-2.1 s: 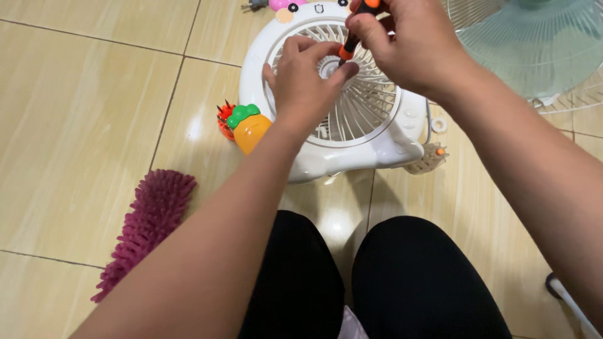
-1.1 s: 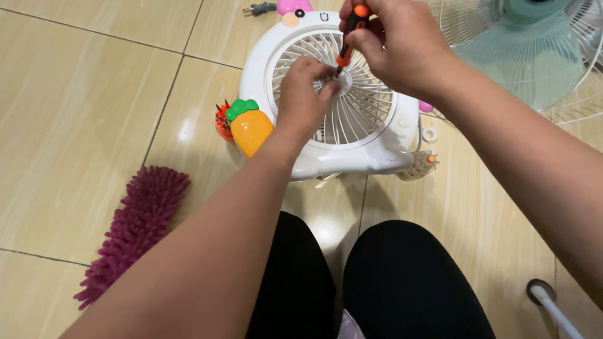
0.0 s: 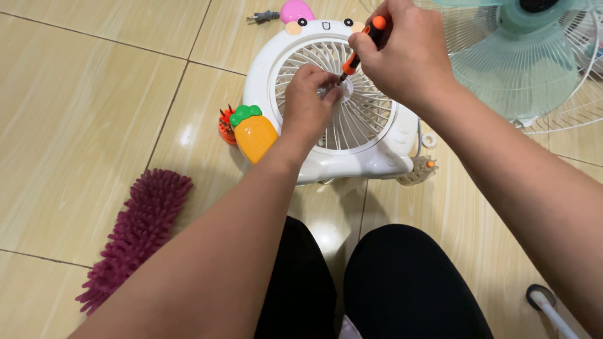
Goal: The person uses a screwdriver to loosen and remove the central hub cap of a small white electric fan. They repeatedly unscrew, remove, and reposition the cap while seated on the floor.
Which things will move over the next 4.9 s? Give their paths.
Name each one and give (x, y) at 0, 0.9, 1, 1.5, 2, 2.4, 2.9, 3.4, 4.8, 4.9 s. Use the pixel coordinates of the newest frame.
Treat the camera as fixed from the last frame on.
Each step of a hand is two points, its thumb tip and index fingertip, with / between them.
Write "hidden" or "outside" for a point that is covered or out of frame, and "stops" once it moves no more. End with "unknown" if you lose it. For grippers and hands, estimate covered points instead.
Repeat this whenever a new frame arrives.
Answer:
orange and black screwdriver: (360, 50) (356, 53) (352, 49) (349, 50) (351, 50) (356, 52) (357, 49) (359, 51) (500, 140) (489, 149)
right hand: (355, 37)/(378, 30) (348, 44)/(374, 25) (355, 42)/(358, 14) (357, 31)/(356, 20) (356, 32)/(367, 23) (358, 28)/(377, 30) (354, 46)/(358, 18) (360, 47)/(359, 32) (502, 91)/(500, 97) (470, 123)/(471, 123)

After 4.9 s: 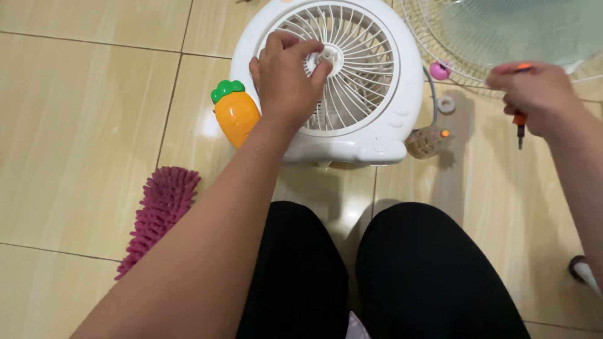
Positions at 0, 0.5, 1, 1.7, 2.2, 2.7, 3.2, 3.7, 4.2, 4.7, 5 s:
orange and black screwdriver: (521, 108) (462, 115) (506, 106) (364, 38) (367, 52) (367, 46) (361, 50) (362, 46) stops
white plastic ring cap: (446, 105) (450, 112) (487, 76) (332, 49) (330, 59) (331, 50) (335, 50) (334, 52) (333, 51) (336, 54) (334, 50)
left hand: (327, 68)/(319, 51) (330, 68)/(322, 53) (321, 67)/(315, 49) (316, 52)/(314, 47) (330, 59)/(324, 61) (327, 44)/(322, 52) (332, 41)/(325, 53) (324, 39)/(326, 56) (324, 47)/(325, 54) (326, 51)/(325, 54) (325, 46)/(324, 52)
right hand: (496, 80)/(499, 79) (441, 125)/(450, 109) (470, 89)/(479, 90) (344, 53)/(342, 36) (341, 68)/(337, 46) (339, 64)/(344, 39) (335, 65)/(340, 30) (339, 64)/(342, 39) (338, 70)/(340, 42) (336, 77)/(343, 46) (337, 70)/(339, 39)

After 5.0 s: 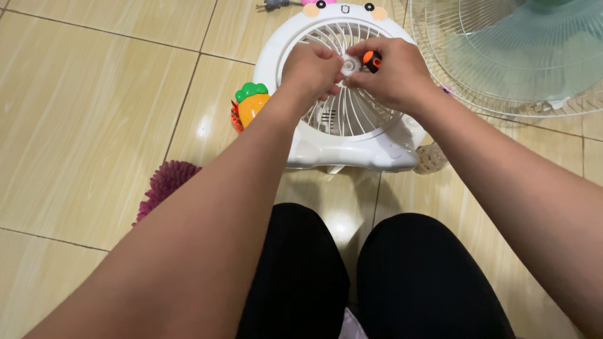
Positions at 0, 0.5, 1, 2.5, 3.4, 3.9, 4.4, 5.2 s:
orange and black screwdriver: (372, 61) (378, 59) (377, 65) (496, 54) (397, 73) (414, 39) (372, 41) (361, 32)
small white cartoon fan with carrot decoration: (342, 87) (342, 87) (346, 91) (352, 96) stops
white plastic ring cap: (349, 65) (351, 67) (356, 68) (492, 90) (378, 86) (348, 103) stops
left hand: (339, 62)/(337, 67) (318, 97)/(297, 75) (329, 136)/(304, 76) (400, 42)/(403, 46) (342, 91)/(342, 74) (338, 80)/(340, 68) (341, 79)/(339, 69) (361, 64)/(354, 51)
right hand: (349, 84)/(353, 56) (357, 87)/(357, 51) (352, 86)/(361, 62) (436, 74)/(444, 33) (371, 90)/(377, 74) (406, 12)/(407, 20) (376, 23)/(380, 18) (364, 37)/(357, 20)

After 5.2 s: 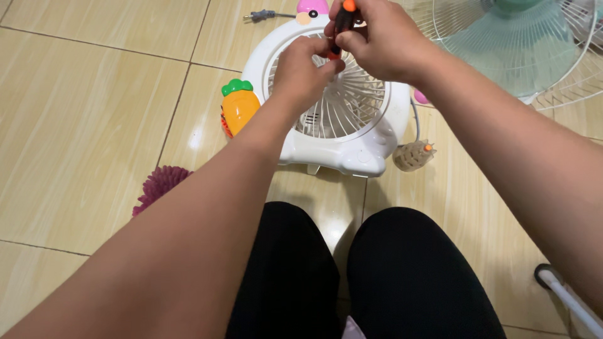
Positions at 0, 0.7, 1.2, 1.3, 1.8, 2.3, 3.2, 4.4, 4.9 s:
small white cartoon fan with carrot decoration: (326, 93) (321, 93) (312, 85) (314, 85) (318, 89) (324, 90) stops
left hand: (342, 62)/(335, 50) (329, 67)/(336, 42) (333, 85)/(305, 53) (345, 98)/(303, 50) (324, 90)/(323, 68) (356, 177)/(368, 141) (333, 82)/(321, 69) stops
right hand: (344, 35)/(337, 19) (347, 18)/(349, 5) (345, 15)/(343, 20) (341, 12)/(337, 21) (342, 17)/(342, 20) (352, 29)/(356, 8) (339, 33)/(347, 13) (337, 27)/(328, 14) (336, 13)/(335, 13)

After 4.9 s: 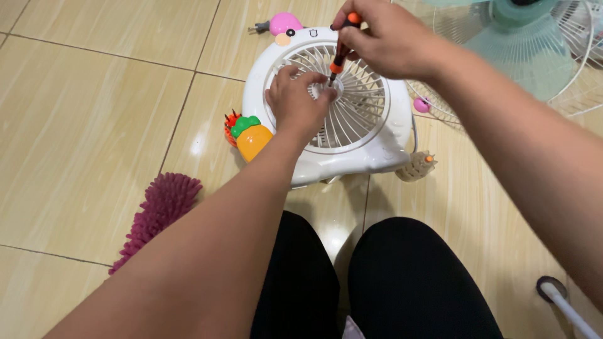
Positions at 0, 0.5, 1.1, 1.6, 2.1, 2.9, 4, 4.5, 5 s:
orange and black screwdriver: (342, 50) (341, 53) (340, 52) (344, 52) (339, 55) (336, 53) (340, 53) (341, 54) (349, 61)
right hand: (339, 31)/(338, 30) (343, 38)/(349, 24) (349, 34)/(334, 29) (345, 35)/(353, 21) (348, 42)/(331, 30) (345, 39)/(333, 29) (347, 35)/(335, 18) (343, 37)/(343, 17) (345, 50)/(346, 39)

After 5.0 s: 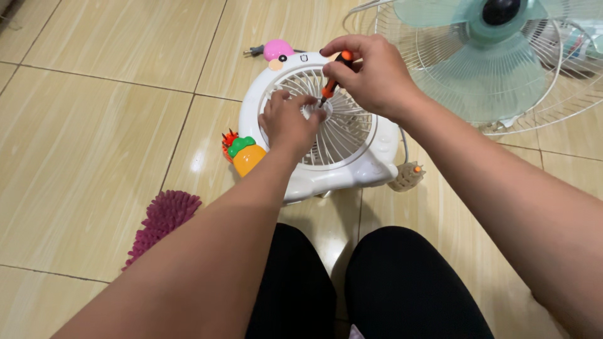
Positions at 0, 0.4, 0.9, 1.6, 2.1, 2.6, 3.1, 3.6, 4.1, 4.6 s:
orange and black screwdriver: (334, 80) (336, 85) (333, 90) (340, 98) (337, 94) (340, 94) (345, 91) (341, 91) (339, 87) (380, 63)
small white cartoon fan with carrot decoration: (318, 124) (326, 139) (328, 142) (325, 142) (331, 145) stops
left hand: (324, 116)/(315, 104) (329, 130)/(322, 118) (332, 133)/(323, 121) (331, 135)/(321, 118) (336, 105)/(338, 88) (338, 108)/(339, 94) (345, 113)/(336, 97) (327, 132)/(325, 122) (329, 130)/(325, 123) (352, 109)/(345, 104)
right hand: (329, 70)/(330, 60) (340, 74)/(332, 58) (336, 79)/(328, 68) (331, 87)/(332, 62) (335, 87)/(326, 71) (342, 89)/(335, 72) (337, 89)/(340, 74) (345, 82)/(338, 57) (340, 74)/(338, 55) (382, 54)/(389, 29)

